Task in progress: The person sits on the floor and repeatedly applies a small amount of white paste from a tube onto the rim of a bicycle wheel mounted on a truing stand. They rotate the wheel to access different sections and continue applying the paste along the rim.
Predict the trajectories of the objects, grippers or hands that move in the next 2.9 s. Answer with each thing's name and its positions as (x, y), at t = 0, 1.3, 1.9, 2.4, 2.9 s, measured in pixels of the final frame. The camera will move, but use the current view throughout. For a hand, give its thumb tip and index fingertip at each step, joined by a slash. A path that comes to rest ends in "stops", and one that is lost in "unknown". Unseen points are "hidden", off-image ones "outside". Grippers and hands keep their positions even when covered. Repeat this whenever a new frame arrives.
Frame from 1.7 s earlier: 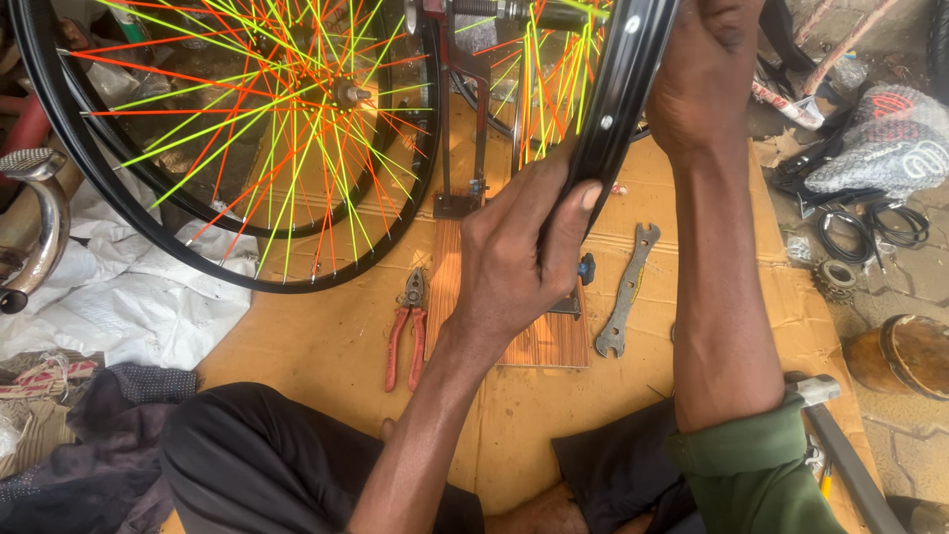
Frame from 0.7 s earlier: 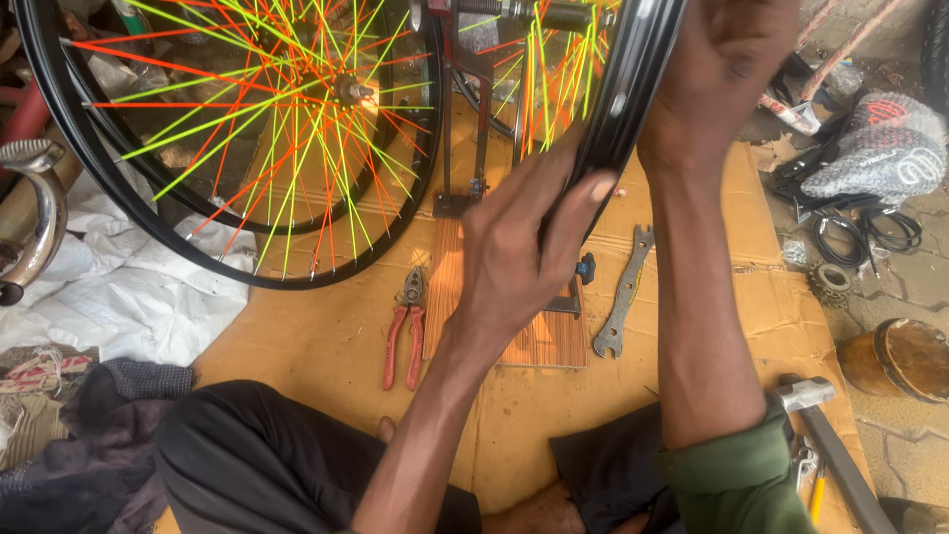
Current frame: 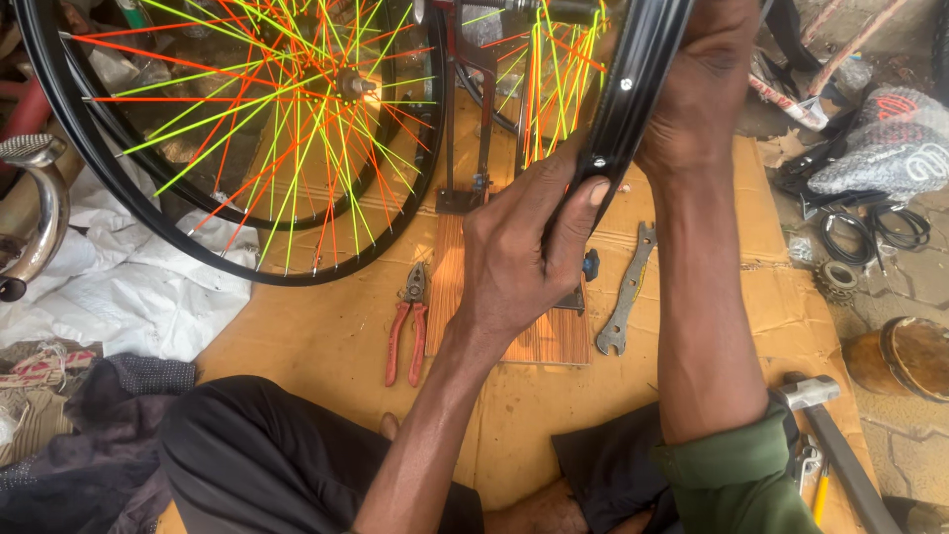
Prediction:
black bicycle wheel with neon yellow and orange spokes: (593, 82) (597, 83) (590, 109) (566, 173) (551, 212)
left hand: (599, 181)/(592, 131) (606, 171)/(595, 162) (590, 187)/(584, 150) unknown
right hand: (604, 28)/(643, 5) (632, 25)/(647, 14) (674, 35)/(687, 51) (570, 322)/(590, 316) (567, 317)/(590, 320)

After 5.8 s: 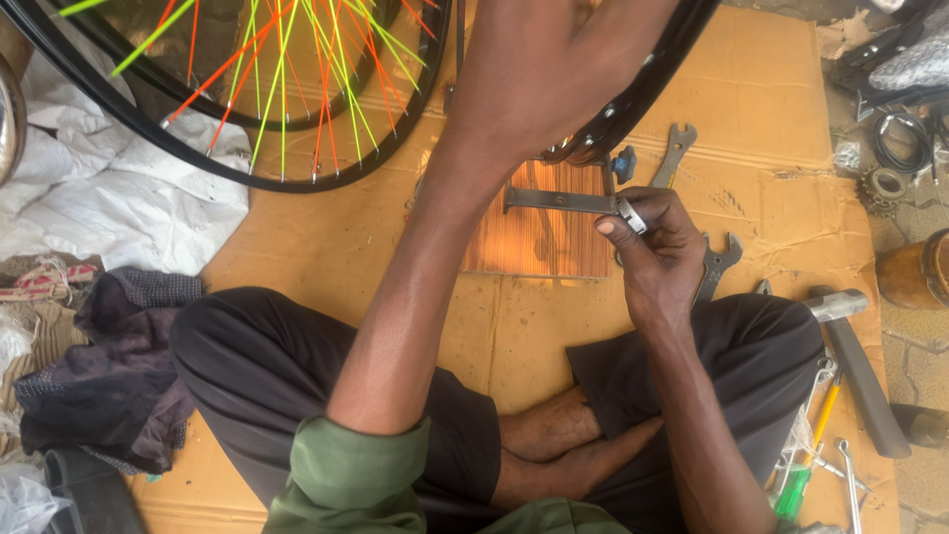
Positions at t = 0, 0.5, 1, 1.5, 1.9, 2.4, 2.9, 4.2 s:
black bicycle wheel with neon yellow and orange spokes: (615, 67) outside outside (615, 0) outside outside outside outside
round silver spoke wrench: (632, 217) (642, 218) (697, 131) (712, 88) outside hidden hidden hidden
left hand: outside (673, 12)/outside (567, 177)/(566, 122) (556, 171)/(561, 138) (590, 152)/(569, 101) (603, 127)/(602, 91) (606, 128)/(607, 88) (620, 114)/(617, 78)
right hand: (601, 222)/(621, 225) (618, 223)/(626, 223) (668, 161)/(703, 133) (669, 116)/(752, 73) outside outside outside outside

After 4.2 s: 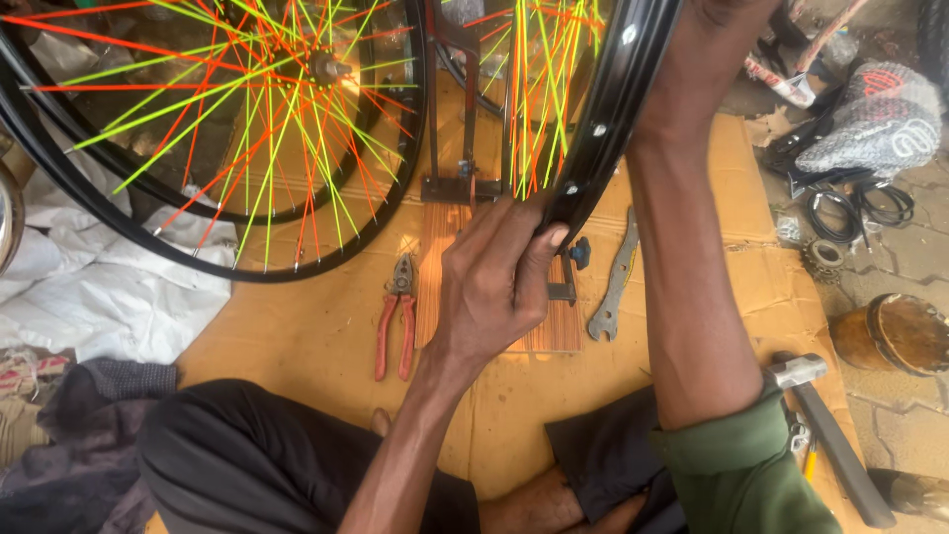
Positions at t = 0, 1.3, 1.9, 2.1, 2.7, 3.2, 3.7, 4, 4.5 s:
left hand: (558, 225)/(553, 197) (562, 223)/(555, 198) (578, 209)/(558, 174) (567, 211)/(557, 196) (566, 214)/(560, 204) (590, 196)/(569, 187) (574, 201)/(568, 189) (578, 192)/(567, 189) (585, 179)/(577, 175)
right hand: outside/(682, 9) outside/(677, 34) outside/(644, 26) outside/(664, 6) outside/(683, 25) outside/(679, 40) outside/(660, 18) outside/(681, 21) outside/(682, 28)

